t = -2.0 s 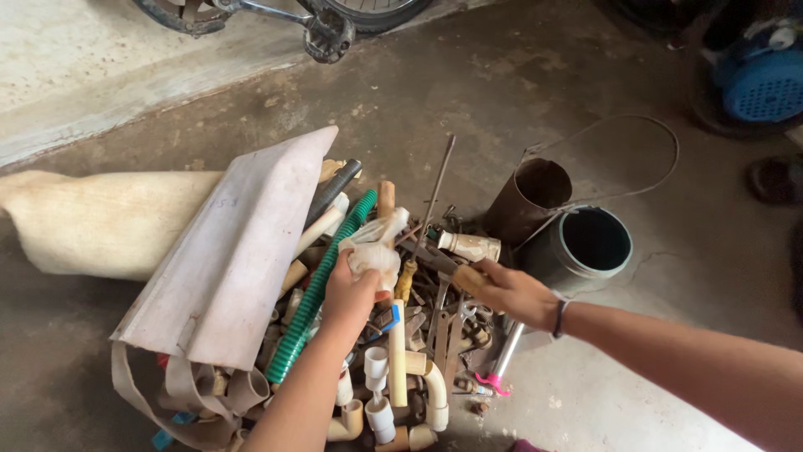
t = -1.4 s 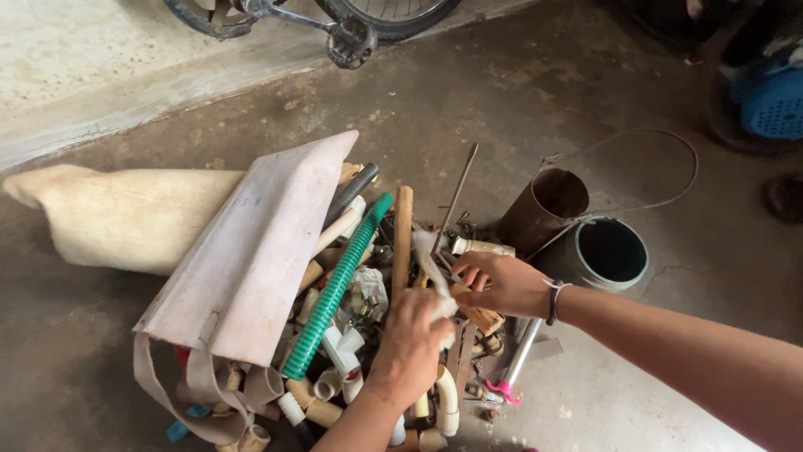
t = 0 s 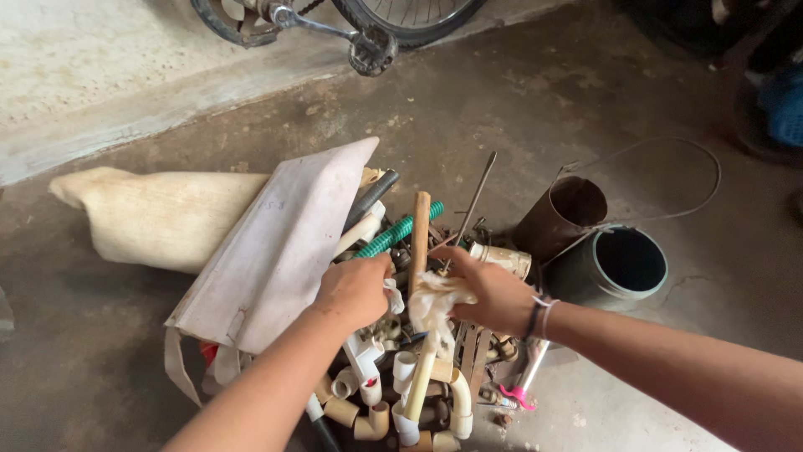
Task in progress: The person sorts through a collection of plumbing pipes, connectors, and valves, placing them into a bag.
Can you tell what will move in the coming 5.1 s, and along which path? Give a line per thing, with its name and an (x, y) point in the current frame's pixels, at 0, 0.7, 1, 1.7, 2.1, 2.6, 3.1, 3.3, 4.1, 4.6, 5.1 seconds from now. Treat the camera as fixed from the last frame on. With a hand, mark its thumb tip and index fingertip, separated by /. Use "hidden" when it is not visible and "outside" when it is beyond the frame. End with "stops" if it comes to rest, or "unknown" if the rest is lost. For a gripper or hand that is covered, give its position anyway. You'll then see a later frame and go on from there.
pale pink canvas bag: (279, 251) (280, 262) (269, 254) (285, 216) (305, 233) (287, 253) (258, 248) (250, 257) stops
crumpled white plastic bag: (435, 301) (397, 262) (367, 272) (391, 252) (405, 242) (427, 289) (443, 272) (445, 258) (447, 239) (401, 280) (440, 284)
green ribbed hose: (376, 247) (329, 246) stops
bunch of metal hose clamps: hidden (380, 343) (380, 343) (380, 343) (380, 343) (380, 343) (380, 343) (407, 283) (399, 312) (383, 299) (396, 291)
left hand: (386, 293)/(384, 275) (226, 398)/(277, 281) (202, 336)/(241, 260) (216, 105)/(242, 105) (267, 180)/(276, 173) (258, 272)/(294, 232) (342, 309)/(342, 244) (393, 331)/(383, 272) (375, 307)/(368, 297) (350, 289)/(365, 266) (252, 330)/(267, 275)
right hand: (452, 316)/(435, 254) (412, 267)/(418, 227) (387, 281)/(378, 232) (391, 282)/(368, 251) (416, 254)/(415, 227) (420, 301)/(424, 277) (446, 262)/(433, 243) (465, 241)/(442, 221) (458, 221)/(444, 205) (388, 337)/(371, 251) (412, 292)/(403, 247)

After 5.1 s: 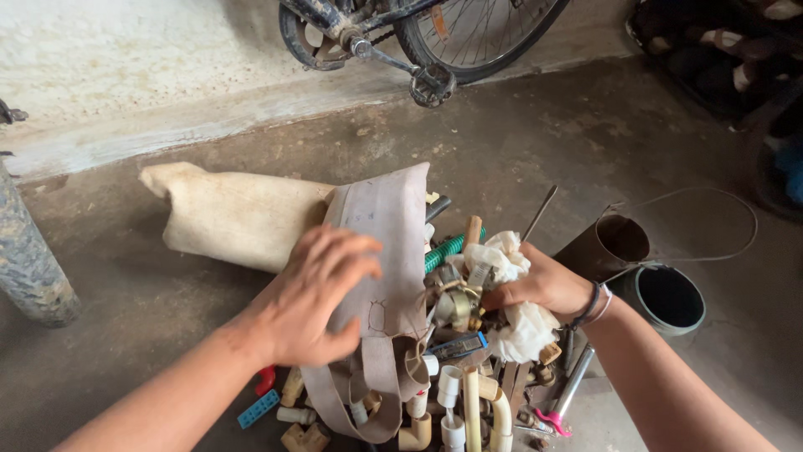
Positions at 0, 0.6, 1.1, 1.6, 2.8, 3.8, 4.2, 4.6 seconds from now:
pale pink canvas bag: (380, 257) (380, 257) (389, 260) (395, 247) (405, 198) (407, 177) (419, 196) (410, 233)
crumpled white plastic bag: (512, 295) (513, 310) (486, 400) (420, 359) (444, 209) hidden hidden hidden
bunch of metal hose clamps: (454, 301) (462, 322) (464, 442) (378, 359) hidden hidden hidden hidden
bunch of white and tan PVC fittings: (415, 404) (415, 404) (415, 404) (415, 404) (415, 404) (415, 404) (397, 401) (397, 386)
left hand: (352, 320)/(373, 271) (326, 365)/(372, 296) (362, 242)/(371, 258) (336, 216)/(305, 184) (397, 247)/(400, 175) (351, 183)/(354, 143) (376, 207)/(371, 160) (360, 272)/(374, 236)
right hand: (489, 299)/(475, 260) (495, 321)/(462, 283) (511, 431)/(422, 396) (403, 376)/(394, 303) (469, 182)/(451, 171) (386, 229)/(397, 207) (392, 369)/(390, 333) (413, 405)/(398, 367)

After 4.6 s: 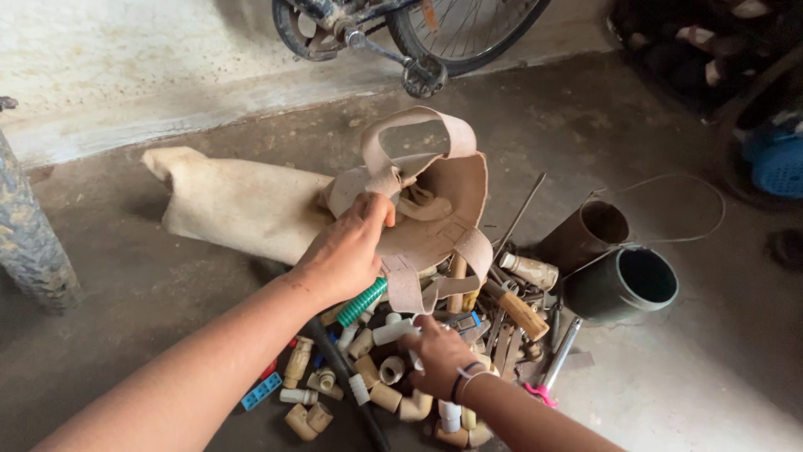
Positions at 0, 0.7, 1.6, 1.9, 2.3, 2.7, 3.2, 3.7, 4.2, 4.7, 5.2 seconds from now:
pale pink canvas bag: (420, 211) (422, 215) (445, 192) (431, 191) (428, 193) (434, 210) (421, 205) (426, 206) (427, 205) (423, 198) (415, 212)
bunch of white and tan PVC fittings: (401, 358) (472, 346) (456, 183) (437, 204) (407, 216) (407, 216) (407, 216) (407, 216) (407, 216) (407, 216) hidden
bunch of cream elbows and white couplings: (458, 421) (458, 421) (458, 421) (458, 421) (458, 421) (458, 421) (466, 409) (473, 408) (501, 394) (499, 323) (480, 222)
short cream PVC pipe: (468, 414) (468, 414) (468, 414) (468, 414) (468, 414) (468, 414) (468, 414) (511, 403) (545, 419) stops
left hand: (369, 251)/(383, 217) (379, 262)/(391, 227) (411, 216)/(403, 166) (403, 219)/(399, 170) (380, 216)/(382, 173) (412, 235)/(390, 201) (423, 251)/(387, 187) (421, 253)/(392, 190) (421, 254)/(392, 190) (417, 252)/(389, 193) (422, 261)/(391, 197)
right hand: (416, 375)/(401, 342) (464, 315)/(433, 306) (496, 132)/(491, 115) (459, 184)/(452, 155) (478, 262)/(463, 242) (480, 303)/(469, 290) (457, 386)/(419, 355) (467, 395)/(462, 361) (472, 366)/(471, 350) (455, 287)/(456, 287) (470, 149)/(462, 140)

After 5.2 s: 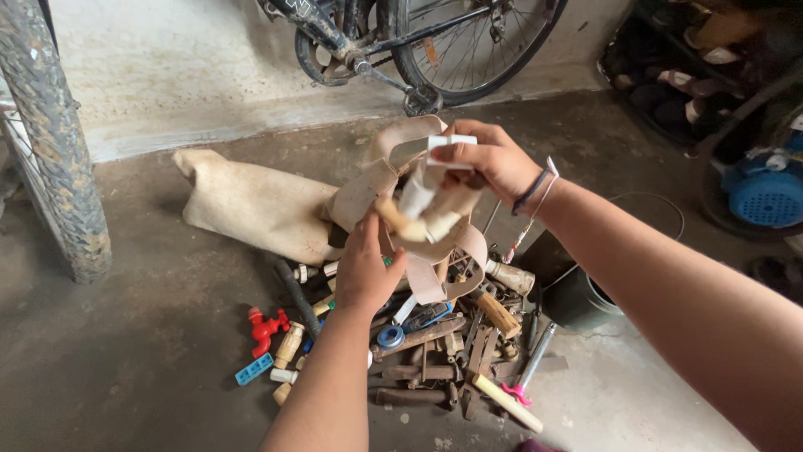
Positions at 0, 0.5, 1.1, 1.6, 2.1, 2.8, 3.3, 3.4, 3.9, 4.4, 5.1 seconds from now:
pale pink canvas bag: (399, 211) (399, 208) (408, 231) (407, 236) (407, 237) (406, 234) (398, 229) (397, 229) (398, 229) (398, 229) (400, 236)
bunch of cream elbows and white couplings: (427, 195) (407, 243) (421, 250) stops
short cream PVC pipe: (507, 402) (507, 402) (507, 402) (515, 405) (500, 362) (469, 272) (434, 270) (433, 259) (423, 287) (410, 265) (405, 239)
left hand: (403, 253)/(378, 195) (397, 254)/(385, 195) (402, 283)/(389, 226) (402, 291)/(389, 236) (403, 291)/(390, 237) (405, 292)/(392, 236) (400, 291)/(386, 235) (397, 291)/(384, 234) (395, 290)/(384, 231) (388, 289)/(378, 227) (390, 302)/(383, 236)
right hand: (437, 152)/(435, 147) (425, 251)/(425, 245) (459, 362)/(451, 355) (488, 393)/(476, 381) (462, 386)/(461, 376) (457, 264)/(461, 253) (439, 280)/(434, 259) (441, 270)/(432, 247) (443, 306)/(437, 282) (434, 295)/(409, 283) (412, 283)/(408, 260)

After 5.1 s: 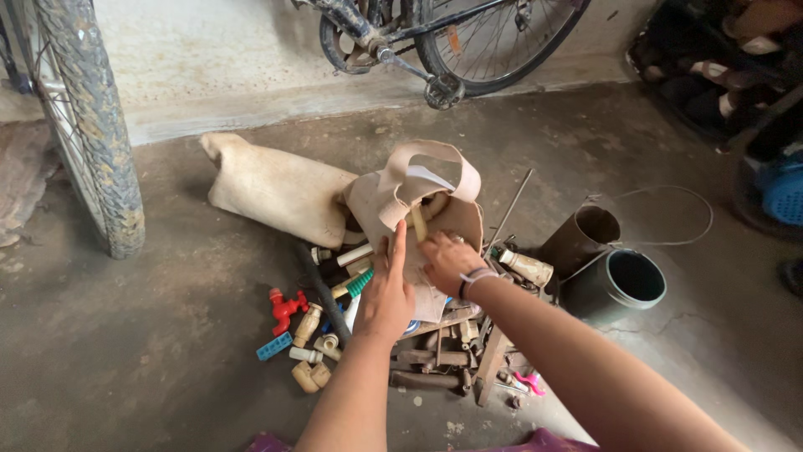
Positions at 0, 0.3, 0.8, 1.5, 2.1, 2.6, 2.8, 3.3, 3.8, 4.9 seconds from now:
pale pink canvas bag: (414, 220) (414, 217) (416, 220) (417, 226) (403, 222) (413, 221) (413, 225) (415, 220) (413, 224) (435, 215)
green ribbed hose: (360, 282) (360, 282) (360, 282) (360, 282) (360, 282) (360, 282) (360, 282) (366, 272) (327, 268) (382, 199)
stained cream valve fitting: (527, 266) (527, 266) (521, 261) (507, 237) (410, 240) (420, 223) stops
left hand: (404, 283)/(398, 218) (397, 276)/(382, 222) (404, 278)/(366, 238) (400, 274)/(391, 285) (316, 296)/(304, 294) (336, 337)/(310, 306) (351, 317)/(331, 281) (367, 288)/(356, 302) (263, 286)/(278, 295) (358, 111)/(363, 139)
right hand: (424, 268)/(421, 245) (474, 241)/(479, 232) (524, 271)/(531, 261) (527, 193)/(522, 198) (423, 249)/(417, 216) (419, 273)/(411, 258) (425, 271)/(417, 258) (425, 284)/(419, 270) (415, 288)/(410, 270) (381, 237)/(394, 201)

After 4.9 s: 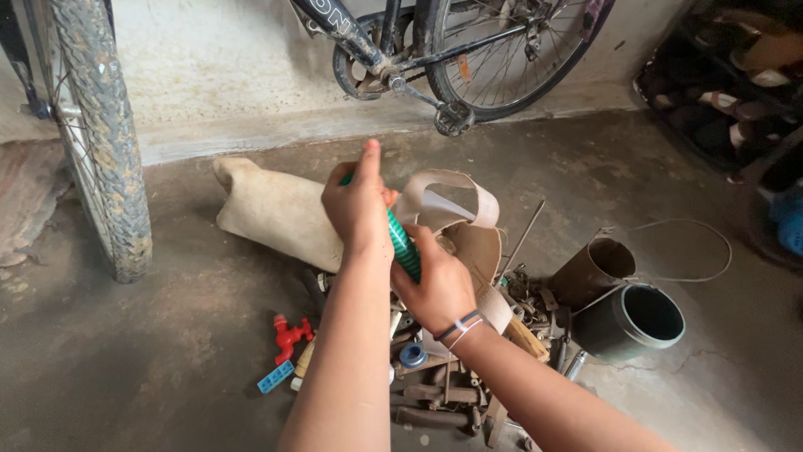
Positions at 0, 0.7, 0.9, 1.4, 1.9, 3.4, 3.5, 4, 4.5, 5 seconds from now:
pale pink canvas bag: (449, 245) (447, 250) (447, 250) (448, 253) (444, 241) (420, 237) (420, 237) (415, 234) (420, 220) (428, 232)
green ribbed hose: (401, 245) (442, 265) (426, 237) (515, 258) (501, 269) (463, 279) (460, 262) (452, 244) (435, 223) (429, 254)
left hand: (374, 141)/(378, 168) (364, 162)/(367, 187) (336, 154)/(344, 173) (432, 238)/(410, 190) (416, 216)/(400, 204) (452, 255)/(443, 307) (463, 270)/(463, 310) (481, 260)/(474, 258) (438, 250)/(436, 248) (413, 275)/(396, 242)
right hand: (394, 267)/(407, 230) (414, 261)/(423, 270) (422, 269)/(429, 250) (530, 302)/(519, 298) (511, 299)/(527, 302) (441, 252)/(436, 229) (448, 239)/(435, 224) (457, 237)/(442, 221) (450, 248)/(439, 237) (414, 283)/(433, 245)

